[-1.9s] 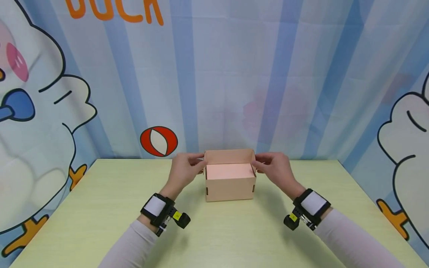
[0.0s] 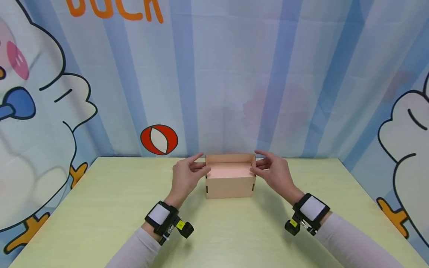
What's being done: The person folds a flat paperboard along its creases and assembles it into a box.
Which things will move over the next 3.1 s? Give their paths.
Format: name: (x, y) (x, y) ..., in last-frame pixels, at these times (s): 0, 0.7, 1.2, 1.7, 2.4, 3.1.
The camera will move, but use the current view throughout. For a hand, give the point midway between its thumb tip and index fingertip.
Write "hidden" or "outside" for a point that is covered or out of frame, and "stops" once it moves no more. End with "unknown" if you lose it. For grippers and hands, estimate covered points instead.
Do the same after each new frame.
left hand: (208, 159) (211, 164) (212, 169) (211, 170) stops
right hand: (249, 160) (246, 161) (246, 165) (246, 171) stops

